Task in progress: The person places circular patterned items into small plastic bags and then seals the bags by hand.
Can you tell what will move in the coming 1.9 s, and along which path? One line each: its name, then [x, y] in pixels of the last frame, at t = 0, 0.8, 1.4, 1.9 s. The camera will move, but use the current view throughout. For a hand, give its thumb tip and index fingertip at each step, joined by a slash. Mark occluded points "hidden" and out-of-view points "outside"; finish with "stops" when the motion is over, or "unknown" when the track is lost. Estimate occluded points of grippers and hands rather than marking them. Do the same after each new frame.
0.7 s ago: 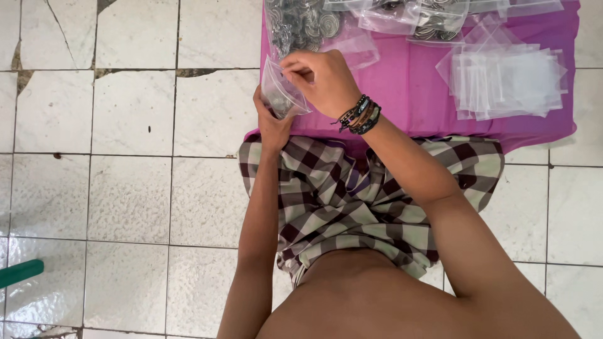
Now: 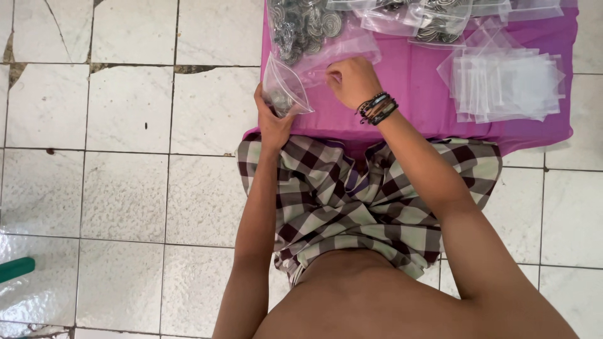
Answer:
right hand: [326, 76]/[324, 81] [315, 65]/[310, 77] [302, 65]/[300, 65] [308, 55]/[306, 61]

